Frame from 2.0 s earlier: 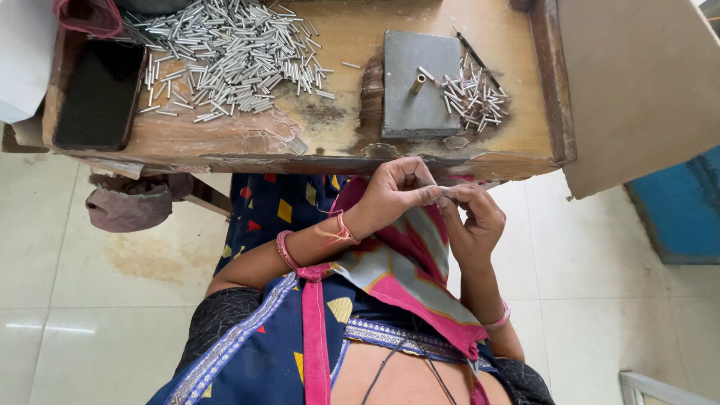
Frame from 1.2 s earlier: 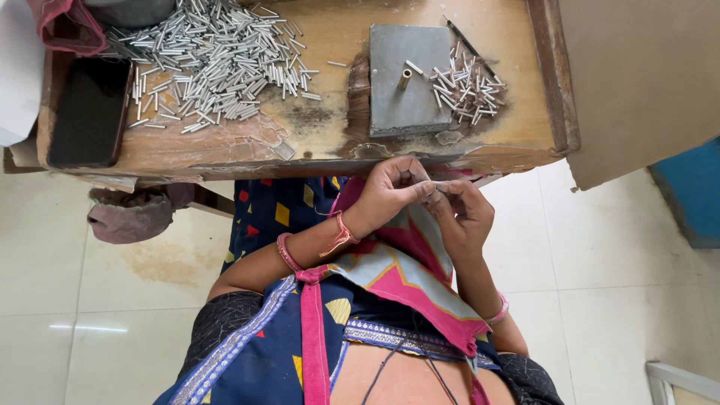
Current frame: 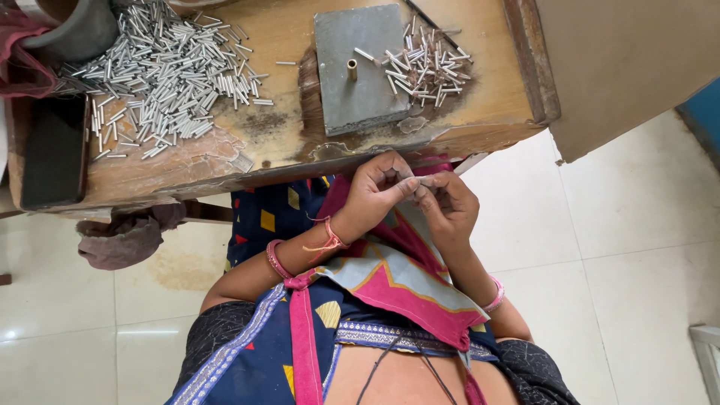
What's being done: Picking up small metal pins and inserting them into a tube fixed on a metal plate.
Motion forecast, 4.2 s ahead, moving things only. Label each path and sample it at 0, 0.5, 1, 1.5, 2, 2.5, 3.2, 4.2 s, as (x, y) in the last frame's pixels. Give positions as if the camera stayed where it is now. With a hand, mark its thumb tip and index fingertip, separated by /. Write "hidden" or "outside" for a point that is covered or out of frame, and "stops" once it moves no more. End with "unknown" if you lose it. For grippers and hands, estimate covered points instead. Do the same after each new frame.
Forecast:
left hand: (413, 182)/(406, 184) (417, 182)/(410, 186) (416, 184)/(413, 187) (416, 175)/(410, 186) (418, 184)/(411, 188) (413, 180)/(401, 192) (415, 187)/(405, 196) (439, 191)/(431, 194)
right hand: (421, 190)/(430, 182) (425, 191)/(431, 184) (424, 191)/(429, 186) (426, 185)/(431, 180) (422, 186)/(429, 184) (416, 184)/(423, 183) (413, 180)/(421, 179) (431, 179)/(439, 173)

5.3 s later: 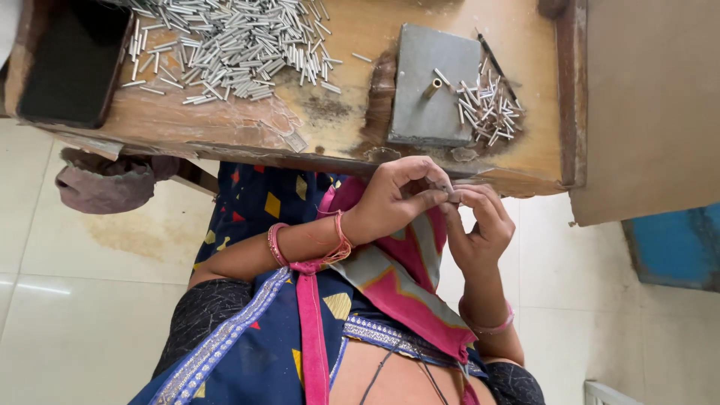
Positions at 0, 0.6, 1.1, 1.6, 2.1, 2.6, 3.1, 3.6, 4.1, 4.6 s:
left hand: (442, 194)/(444, 188) (416, 120)/(416, 99) (394, 102)/(429, 81) (398, 134)/(404, 114) (401, 131)/(401, 117) (381, 119)/(393, 73) (416, 173)/(423, 171) (417, 171)/(422, 168) (396, 146)/(395, 141) (390, 61)/(396, 53)
right hand: (442, 201)/(453, 194) (412, 152)/(416, 142) (417, 139)/(416, 126) (412, 131)/(414, 123) (434, 149)/(440, 146) (405, 164)/(404, 158) (436, 173)/(429, 167) (437, 174)/(445, 171) (407, 164)/(414, 138) (434, 167)/(438, 161)

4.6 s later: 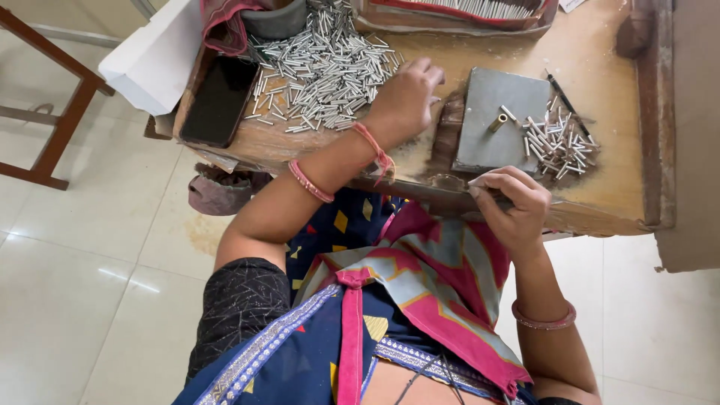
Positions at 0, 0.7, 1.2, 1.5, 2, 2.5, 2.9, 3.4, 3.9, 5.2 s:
small silver metal pin: hidden hidden hidden (472, 194) (471, 199) (469, 197) (471, 207) (470, 213) (476, 216) (475, 216)
left hand: (433, 98)/(439, 91) (452, 172)/(466, 158) (462, 204)/(468, 184) (464, 212)/(468, 202) (472, 204)/(465, 199) (472, 204)/(462, 200) (474, 213)/(469, 206) (479, 219)/(472, 216) (478, 221)/(472, 214) (481, 213)/(471, 219)
right hand: (473, 189)/(477, 183) (473, 178)/(477, 176) (490, 194)/(487, 190) (481, 218)/(480, 205) (501, 205)/(499, 200) (484, 204)/(495, 202) (477, 218)/(503, 195) (485, 219)/(500, 209) (488, 224)/(506, 212) (490, 219)/(499, 220)

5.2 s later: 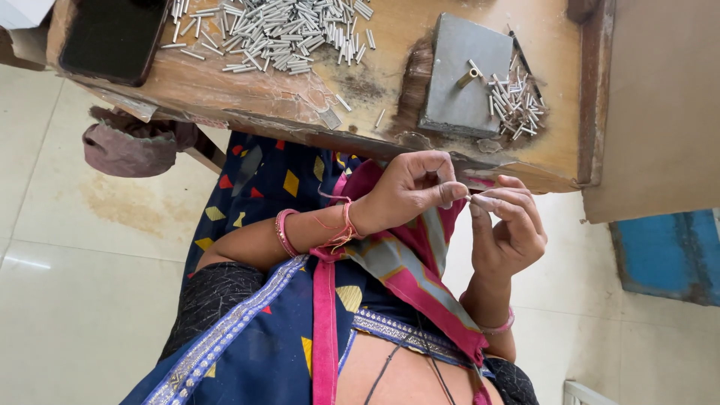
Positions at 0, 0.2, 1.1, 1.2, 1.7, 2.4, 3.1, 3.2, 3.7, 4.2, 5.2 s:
small silver metal pin: (468, 197) (468, 197) (469, 190) (470, 190) (465, 191) (465, 193) (460, 203) (460, 203) (466, 203) (464, 198) (453, 164)
left hand: (461, 191)/(448, 195) (461, 195)/(451, 196) (456, 189)/(453, 180) (457, 192)/(456, 183) (455, 196)/(458, 189) (455, 200)/(454, 195) (449, 210)/(450, 203) (449, 212)/(451, 204) (457, 212)/(456, 210) (453, 207)/(452, 205) (410, 223)/(410, 214)
right hand: (471, 197)/(481, 199) (468, 201)/(488, 187) (466, 197)/(484, 190) (462, 197)/(498, 183) (452, 202)/(489, 181) (466, 202)/(475, 194) (462, 206)/(467, 203) (462, 205)/(466, 204) (472, 206)/(472, 204) (476, 198)/(472, 199) (456, 164)/(458, 166)

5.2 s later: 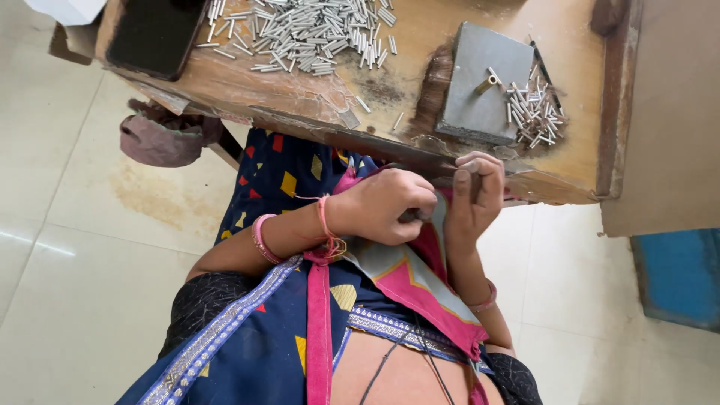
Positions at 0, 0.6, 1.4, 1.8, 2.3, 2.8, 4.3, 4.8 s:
small silver metal pin: (461, 168) (439, 166) (406, 164) (401, 162) (383, 164) (371, 160) hidden hidden
left hand: (416, 224)/(417, 216) (391, 182)/(402, 162) (397, 169)/(406, 150) (389, 169)/(385, 161) (376, 161)/(367, 168) (361, 165)/(357, 160) (411, 116)/(405, 99) (447, 74)/(450, 51)
right hand: (464, 167)/(466, 169) (422, 143)/(432, 143) (412, 175)/(422, 153) (407, 166)/(414, 165) (390, 168)/(398, 159) (379, 161)/(388, 156) (543, 97)/(555, 92) (507, 77)/(506, 68)

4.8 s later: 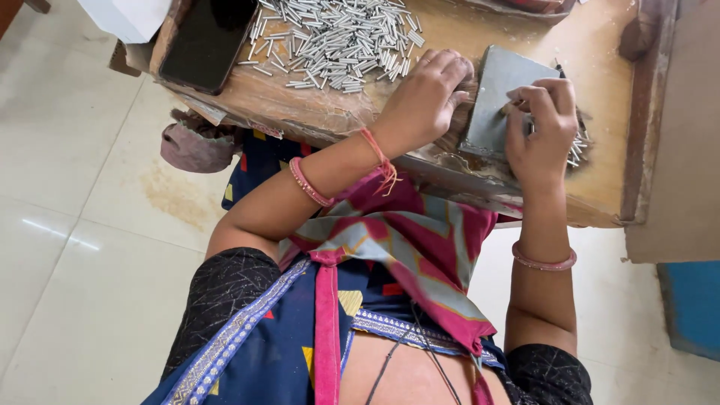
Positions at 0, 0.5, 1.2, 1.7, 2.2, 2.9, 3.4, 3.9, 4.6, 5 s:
left hand: (462, 98)/(466, 77) (480, 90)/(467, 88) (463, 59)/(478, 68) (453, 113)/(455, 106) (446, 127)/(448, 118) (452, 130)/(455, 120) (443, 145)/(454, 127) (446, 151)/(459, 134) stops
right hand: (520, 103)/(519, 95) (497, 118)/(500, 111) (456, 136)/(461, 126) (460, 127)/(464, 113) (462, 126)/(469, 119) (471, 166)/(473, 165) (465, 171)/(468, 172) (460, 175)/(466, 178) stops

